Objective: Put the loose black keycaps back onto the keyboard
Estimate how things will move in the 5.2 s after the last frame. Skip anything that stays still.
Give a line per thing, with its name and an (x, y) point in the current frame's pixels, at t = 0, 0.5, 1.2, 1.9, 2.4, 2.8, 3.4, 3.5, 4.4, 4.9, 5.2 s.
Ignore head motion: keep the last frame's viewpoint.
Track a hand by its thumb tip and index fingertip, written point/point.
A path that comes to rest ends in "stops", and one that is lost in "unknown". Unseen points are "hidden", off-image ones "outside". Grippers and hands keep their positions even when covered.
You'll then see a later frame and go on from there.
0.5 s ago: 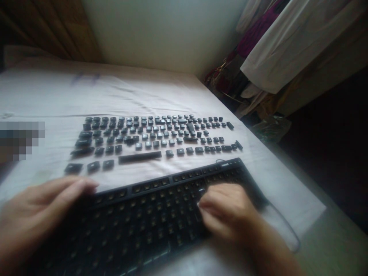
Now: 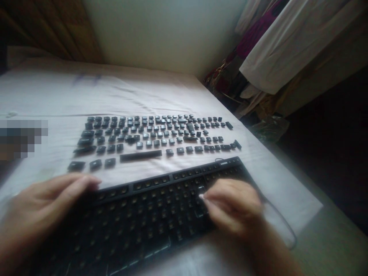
small white cleaning wad: (202, 197) (191, 205) (190, 204) (194, 203) (189, 207) (187, 207) (187, 206) (187, 207) (186, 207) (184, 197) (178, 207)
right hand: (210, 196)/(207, 206) (199, 205)/(197, 215) (197, 204)/(197, 215) (200, 201)/(200, 211) (197, 205)/(195, 216) (196, 206)/(194, 217) (194, 205)/(192, 216) (195, 205)/(193, 217) (193, 205)/(191, 215) (193, 199)/(186, 199) (186, 206)/(186, 216)

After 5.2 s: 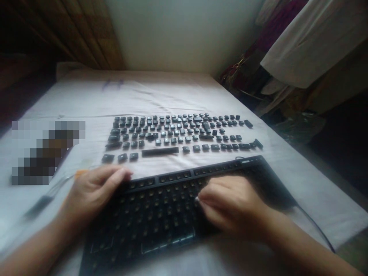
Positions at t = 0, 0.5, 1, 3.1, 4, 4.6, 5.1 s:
small white cleaning wad: (197, 199) (196, 202) (196, 203) (188, 206) (188, 207) (189, 202) (181, 209)
right hand: (205, 198)/(205, 209) (204, 200)/(203, 212) (204, 201)/(203, 212) (197, 202)/(198, 215) (195, 202)/(197, 216) (195, 200)/(195, 210) (188, 205)/(189, 217)

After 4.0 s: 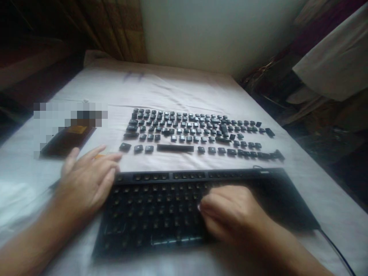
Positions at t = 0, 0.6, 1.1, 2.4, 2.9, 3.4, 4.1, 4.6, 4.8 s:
small white cleaning wad: (200, 207) (202, 203) (193, 208) (191, 208) (206, 197) (186, 209) (184, 211) stops
right hand: (208, 204)/(209, 218) (210, 202)/(208, 212) (201, 206)/(201, 218) (199, 205)/(197, 216) (212, 198)/(209, 205) (194, 206)/(192, 217) (195, 211)/(194, 223) (195, 211)/(194, 222) (194, 209)/(192, 220)

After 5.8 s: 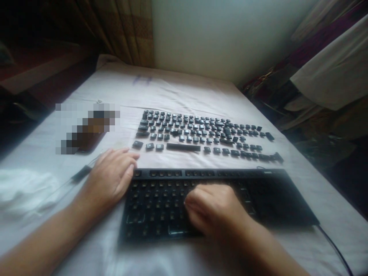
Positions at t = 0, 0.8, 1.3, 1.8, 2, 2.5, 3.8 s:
small white cleaning wad: (185, 203) (184, 204) (185, 203) (185, 198) (177, 205) stops
right hand: (194, 200)/(193, 211) (194, 201)/(192, 211) (192, 200)/(191, 210) (193, 196)/(191, 205) (185, 203)/(184, 213) stops

